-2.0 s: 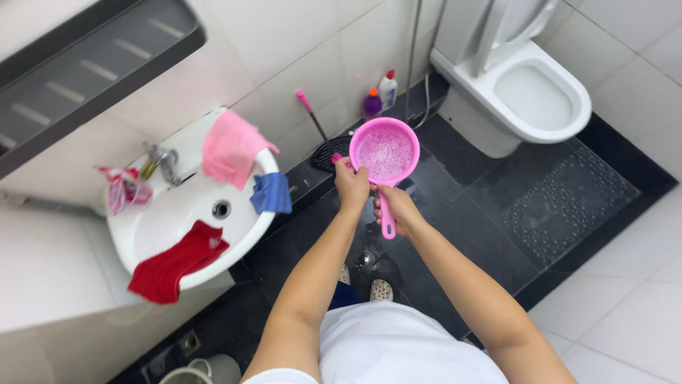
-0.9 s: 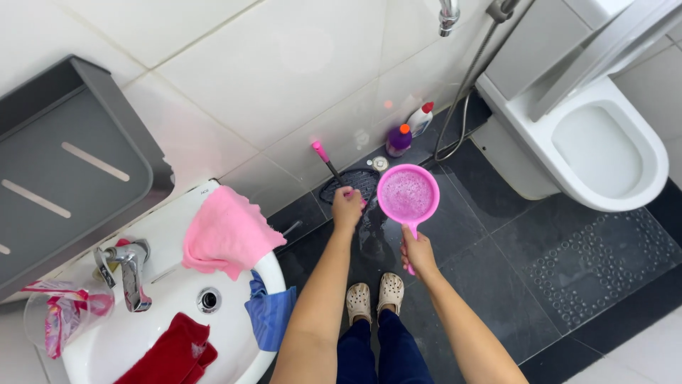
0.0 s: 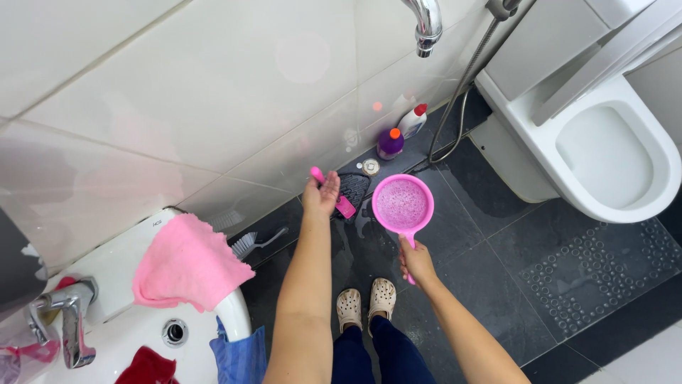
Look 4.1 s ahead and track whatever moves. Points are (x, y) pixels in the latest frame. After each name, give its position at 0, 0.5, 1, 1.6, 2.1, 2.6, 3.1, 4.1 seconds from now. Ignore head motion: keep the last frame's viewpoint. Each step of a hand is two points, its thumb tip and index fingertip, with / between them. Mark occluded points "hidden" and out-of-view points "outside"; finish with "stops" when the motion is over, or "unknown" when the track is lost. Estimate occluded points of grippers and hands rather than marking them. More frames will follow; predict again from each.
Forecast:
pink plastic water dipper: (403, 206) (411, 237) (394, 291) (389, 298) (401, 253) (410, 240) (412, 240) (425, 232)
pink long-handled scrub brush: (331, 191) (348, 242) (329, 272) (333, 283) (351, 250) (376, 288) (377, 262) (408, 256)
black triangular corner rack: (353, 191) (353, 191) (353, 191) (353, 191) (353, 191) (353, 191) (353, 191) (374, 221)
left hand: (312, 174)/(323, 174) (359, 265)/(362, 265) (345, 316)/(336, 299) (344, 324)/(338, 313) (368, 275)/(363, 266) (379, 291)/(390, 294) (386, 266)/(393, 271) (386, 245)/(386, 241)
right hand: (402, 234)/(403, 251) (409, 268)/(410, 284) (392, 325)/(395, 340) (390, 342)/(396, 346) (406, 291)/(413, 291) (399, 273)/(400, 277) (395, 261)/(390, 261) (411, 260)/(414, 258)

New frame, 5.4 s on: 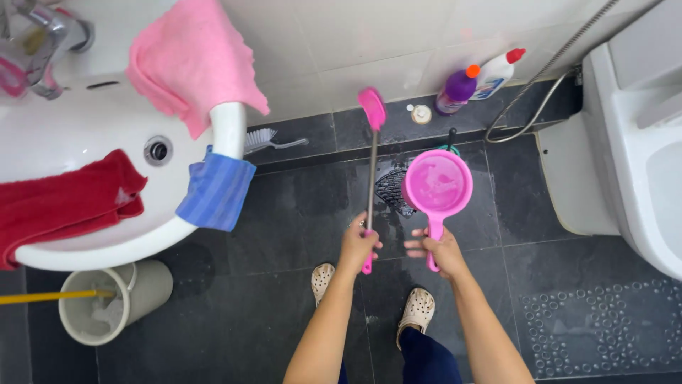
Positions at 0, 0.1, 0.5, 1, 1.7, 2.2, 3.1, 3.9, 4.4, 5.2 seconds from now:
pink plastic water dipper: (438, 186) (427, 182) (409, 177) (409, 158) (401, 134) (405, 144) (390, 133) (378, 125) (368, 125) (368, 125)
pink long-handled scrub brush: (372, 181) (356, 173) (343, 168) (372, 171) (345, 164) (357, 160) (359, 174) (353, 170) (347, 172) (347, 172)
grey hand brush with white bristles: (266, 142) (266, 142) (266, 142) (266, 142) (266, 142) (266, 142) (266, 142) (266, 142) (266, 142) (288, 148)
left hand: (379, 234)/(369, 211) (369, 223)/(356, 205) (358, 198)/(352, 188) (374, 210)/(369, 199) (355, 199)/(352, 189) (351, 203)/(349, 191) (371, 211)/(365, 205) (357, 175)/(352, 167) (311, 146)/(302, 137) (331, 159)/(332, 156)
right hand: (422, 241)/(425, 230) (417, 240)/(419, 230) (408, 229)/(412, 220) (411, 207)/(413, 202) (399, 187)/(401, 192) (394, 192)/(394, 193) (381, 171)/(384, 167) (380, 147)/(367, 147) (327, 147)/(322, 144) (339, 154)/(333, 153)

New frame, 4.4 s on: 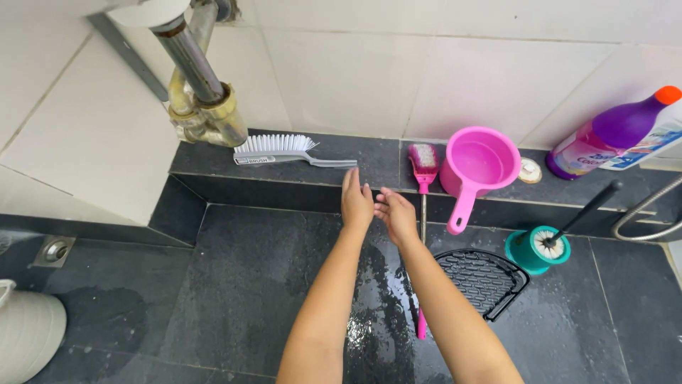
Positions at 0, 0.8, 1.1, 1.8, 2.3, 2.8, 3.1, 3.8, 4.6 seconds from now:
grey hand brush with white bristles: (286, 151) (341, 163) (390, 158) hidden hidden hidden hidden outside outside
left hand: (366, 184)/(356, 168) (401, 209)/(403, 204) (431, 237)/(428, 230) unknown
right hand: (389, 193)/(381, 189) (401, 211)/(391, 209) (418, 232)/(401, 230) (681, 172)/(610, 201) unknown

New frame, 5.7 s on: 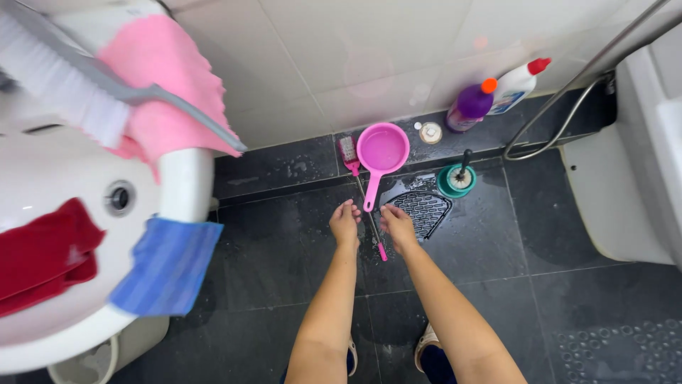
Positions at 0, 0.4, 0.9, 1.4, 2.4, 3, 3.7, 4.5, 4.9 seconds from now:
pink plastic water dipper: (383, 149) (376, 150) (396, 166) (439, 195) (421, 166) (382, 205) (376, 223) (347, 171) (339, 157)
pink long-handled scrub brush: (363, 197) (358, 197) (365, 209) (368, 211) (370, 194) (341, 226) (312, 241) (325, 224) (330, 213)
left hand: (350, 202)/(353, 200) (362, 200)/(357, 196) (370, 203)/(361, 193) (375, 245)/(366, 230) (373, 230)/(366, 216) (355, 261)/(346, 248) (344, 277)/(332, 266) (357, 246)/(342, 238) (357, 231)/(340, 226)
right hand: (383, 208)/(384, 205) (366, 182)/(363, 180) (391, 199)/(395, 199) (427, 235)/(432, 239) (414, 199)/(416, 202) (383, 238)/(385, 244) (387, 260)/(392, 267) (359, 199)/(363, 202) (343, 186)/(347, 190)

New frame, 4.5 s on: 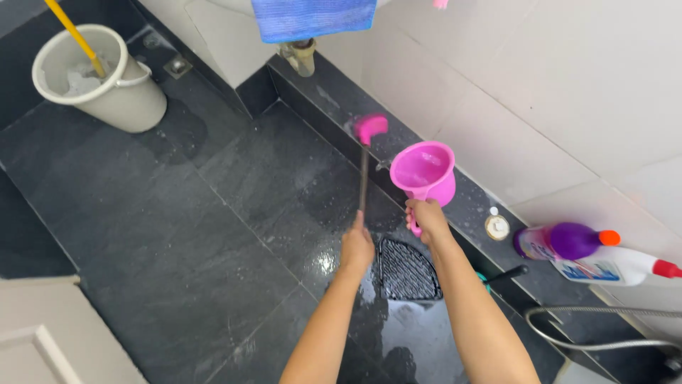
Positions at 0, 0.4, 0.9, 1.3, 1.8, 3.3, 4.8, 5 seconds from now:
pink plastic water dipper: (423, 173) (426, 160) (420, 156) (434, 174) (422, 194) (531, 284) outside outside
pink long-handled scrub brush: (363, 187) (375, 185) (369, 183) (363, 171) (347, 156) (447, 243) (487, 282) (547, 363)
left hand: (364, 231)/(359, 212) (375, 221)/(368, 204) (372, 223)/(366, 207) (370, 214)/(363, 198) (360, 195)/(350, 179) (440, 290)/(432, 268) (435, 346)/(442, 314) outside
right hand: (408, 201)/(409, 207) (403, 182)/(402, 188) (397, 183)/(396, 190) (415, 190)/(414, 192) (412, 219)/(408, 219) (527, 331)/(513, 338) outside outside

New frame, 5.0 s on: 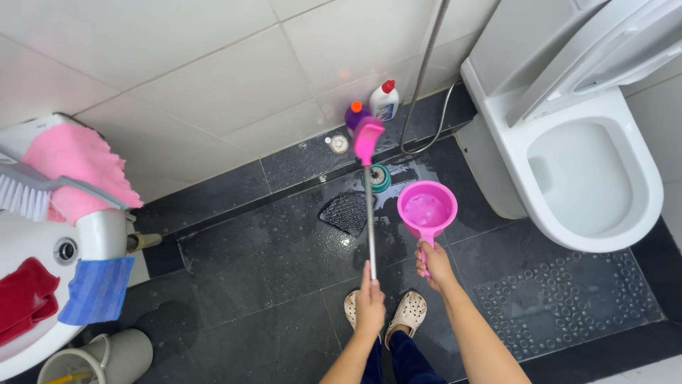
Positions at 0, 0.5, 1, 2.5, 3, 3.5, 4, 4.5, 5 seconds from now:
pink plastic water dipper: (427, 209) (454, 198) (446, 186) (481, 134) (487, 149) (504, 189) (581, 266) outside outside
pink long-handled scrub brush: (370, 213) (392, 180) (392, 175) (433, 147) (432, 159) (421, 175) (490, 241) (626, 311) outside
left hand: (376, 282)/(368, 262) (397, 206)/(390, 195) (394, 204)/(390, 193) (438, 176)/(431, 168) (436, 187)/(430, 178) (414, 208)/(413, 199) (468, 281)/(462, 257) (587, 336)/(578, 324) outside
right hand: (421, 241)/(419, 245) (447, 234)/(446, 237) (434, 218)/(433, 221) (456, 155)/(454, 161) (473, 172)/(470, 174) (482, 217)/(481, 221) (544, 287)/(535, 286) outside outside

